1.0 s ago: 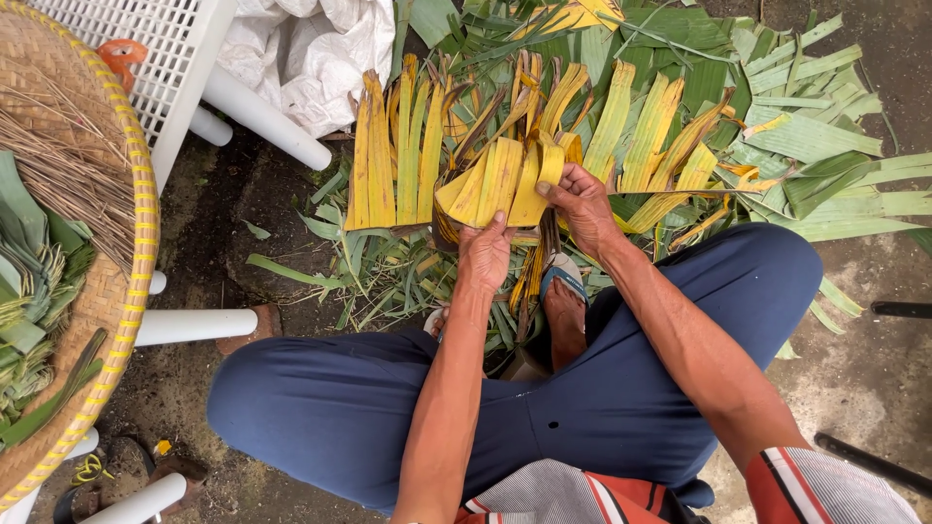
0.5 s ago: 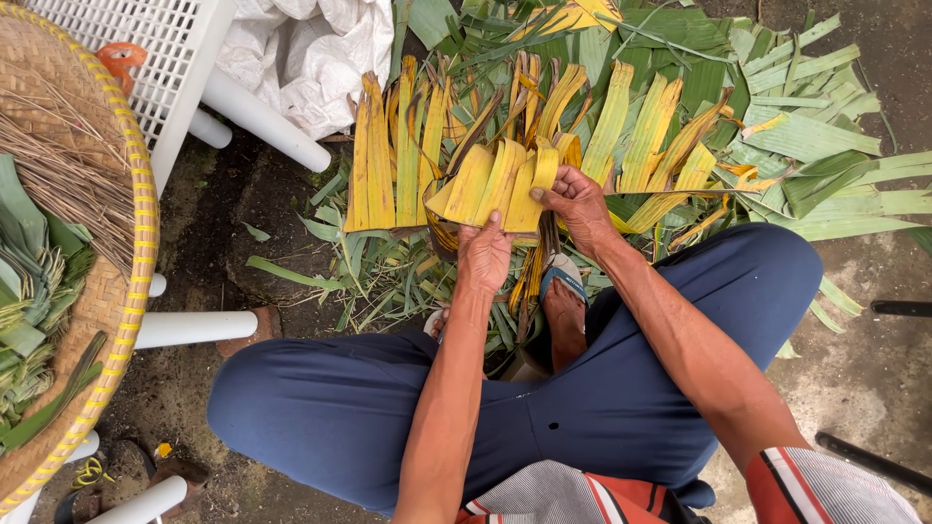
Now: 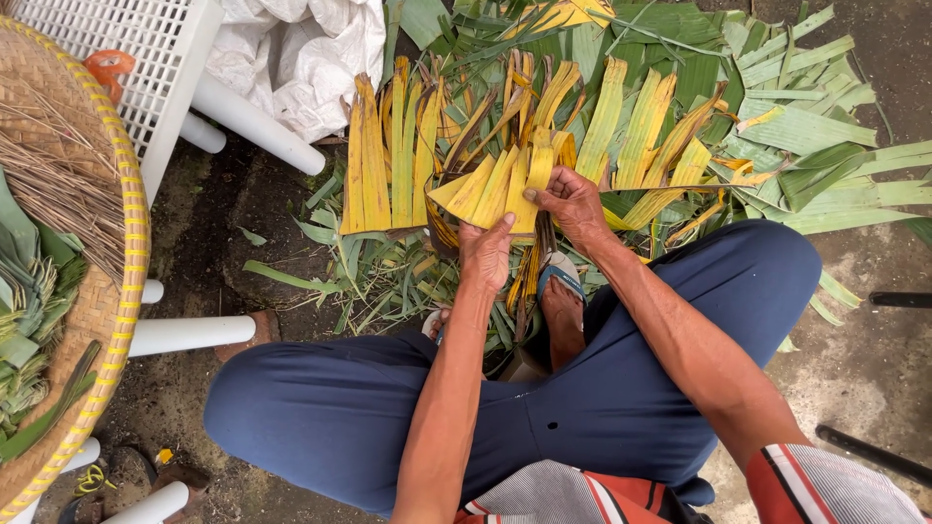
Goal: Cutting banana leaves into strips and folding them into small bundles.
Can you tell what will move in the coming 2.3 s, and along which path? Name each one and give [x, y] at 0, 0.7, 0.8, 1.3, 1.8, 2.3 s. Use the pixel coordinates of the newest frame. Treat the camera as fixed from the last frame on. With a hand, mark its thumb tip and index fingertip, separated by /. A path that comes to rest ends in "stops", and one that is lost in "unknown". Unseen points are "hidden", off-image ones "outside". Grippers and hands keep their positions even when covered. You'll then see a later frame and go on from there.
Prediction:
left hand: [517, 216]/[483, 188] [511, 212]/[481, 187] [511, 212]/[482, 188] [493, 203]/[472, 181] [508, 211]/[476, 181] [517, 212]/[479, 183]

